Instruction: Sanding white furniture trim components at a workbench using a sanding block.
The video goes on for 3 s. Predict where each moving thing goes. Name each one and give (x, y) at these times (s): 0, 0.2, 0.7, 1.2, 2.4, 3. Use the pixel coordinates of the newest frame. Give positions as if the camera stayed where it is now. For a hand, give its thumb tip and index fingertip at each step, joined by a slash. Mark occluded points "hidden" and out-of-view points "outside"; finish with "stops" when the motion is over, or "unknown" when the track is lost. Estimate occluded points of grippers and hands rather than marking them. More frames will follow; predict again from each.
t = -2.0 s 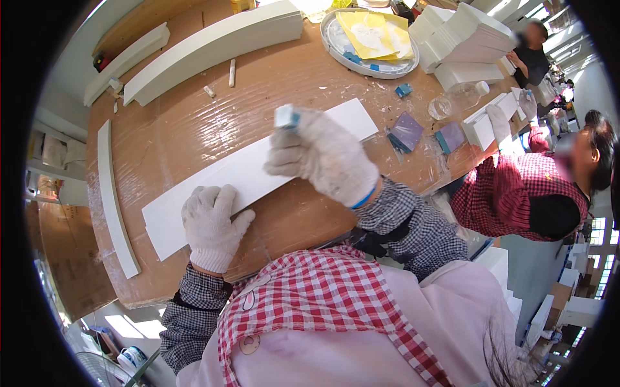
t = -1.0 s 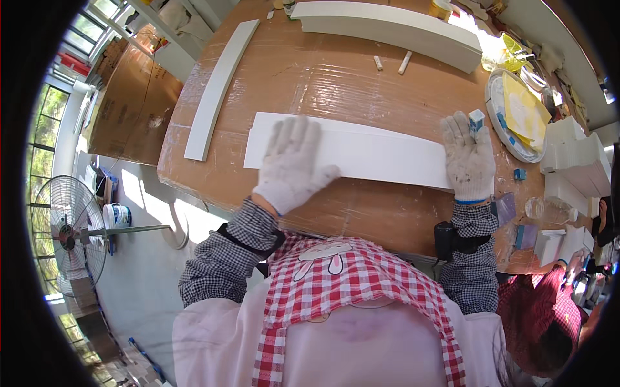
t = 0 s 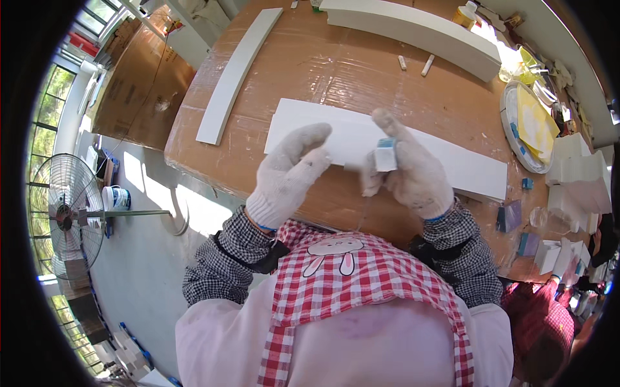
small blue sanding block: (386, 155) (347, 156) (257, 103) (255, 102) hidden (436, 153)
white knit glove with blue cuff: (289, 174) (296, 178) (237, 124) (234, 121) (401, 172) (500, 146)
white knit glove with blue cuff: (415, 172) (386, 168) (405, 146) (405, 145) (468, 171) (535, 167)
left hand: (321, 154)/(319, 130) (335, 146)/(354, 137) (267, 105)/(259, 91) (267, 105)/(262, 94) (426, 113)/(456, 132) (306, 132)/(360, 137)
right hand: (404, 139)/(379, 118) (355, 135)/(350, 107) (372, 127)/(375, 107) (374, 128)/(375, 107) (451, 132)/(444, 126) (534, 135)/(529, 134)

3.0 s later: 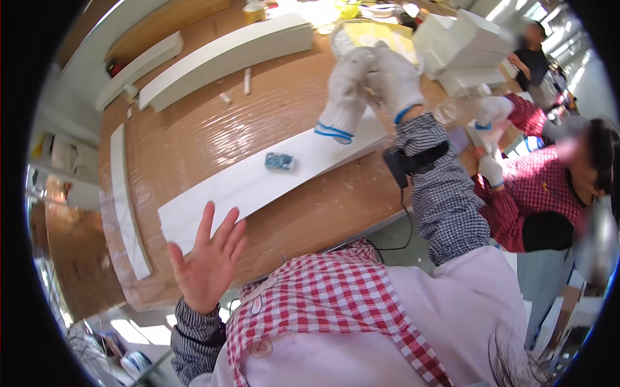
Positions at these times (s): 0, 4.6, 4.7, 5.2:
white knit glove with blue cuff: (347, 95) (322, 95) (332, 98) (329, 97)
white knit glove with blue cuff: (395, 82) (368, 108) (382, 109) (378, 107)
left hand: (172, 241)/(216, 203) (109, 316)/(77, 263) (132, 227)/(140, 160) (267, 174)/(231, 121)
right hand: (371, 58)/(369, 60) (347, 79)/(345, 76) (353, 84)/(353, 79) (342, 95)/(357, 75)

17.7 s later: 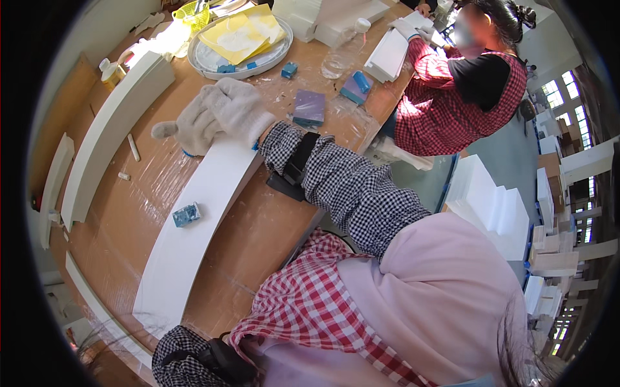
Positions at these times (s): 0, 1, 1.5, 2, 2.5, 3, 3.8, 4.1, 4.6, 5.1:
white knit glove with blue cuff: (196, 128) (194, 129) (196, 131) (196, 134) (195, 130) (198, 128) (198, 129) (197, 130) (195, 125) (187, 150)
white knit glove with blue cuff: (242, 111) (240, 112) (244, 114) (244, 116) (253, 102) (254, 99) (254, 99) (253, 100) (265, 98) (278, 116)
right hand: (207, 96)/(207, 107) (205, 92)/(210, 105) (208, 93)/(210, 107) (209, 95)/(210, 104) (218, 85)/(213, 90) (220, 82)/(217, 86) (220, 83)/(215, 88) (219, 82)/(217, 86) (225, 83)/(221, 85) (275, 62)/(219, 83)

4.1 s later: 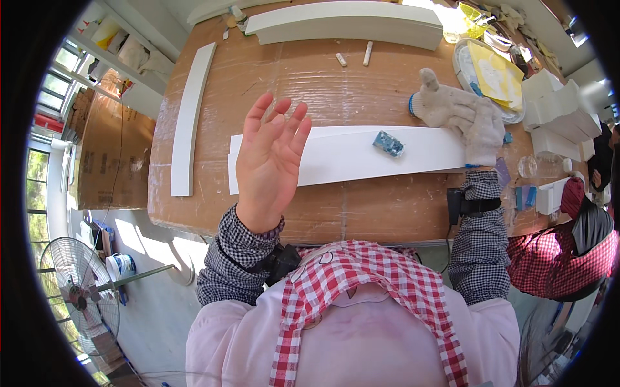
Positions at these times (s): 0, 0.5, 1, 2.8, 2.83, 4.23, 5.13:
white knit glove with blue cuff: (440, 104) (449, 104) (423, 107) stops
white knit glove with blue cuff: (483, 134) (495, 144) (510, 171) (271, 104) (285, 107) (296, 116) (296, 116)
left hand: (277, 118)/(270, 95) (284, 129)/(278, 93) (316, 131)/(317, 95) (271, 74)/(264, 71) (278, 75)/(272, 70) (360, 242)/(341, 221) (361, 259)/(339, 239)
right hand: (483, 100)/(475, 97) (491, 108)/(483, 103) (541, 147)/(508, 115) (380, 149)/(352, 142) (406, 140)/(380, 138) (527, 165)/(501, 213) (543, 248)/(491, 255)

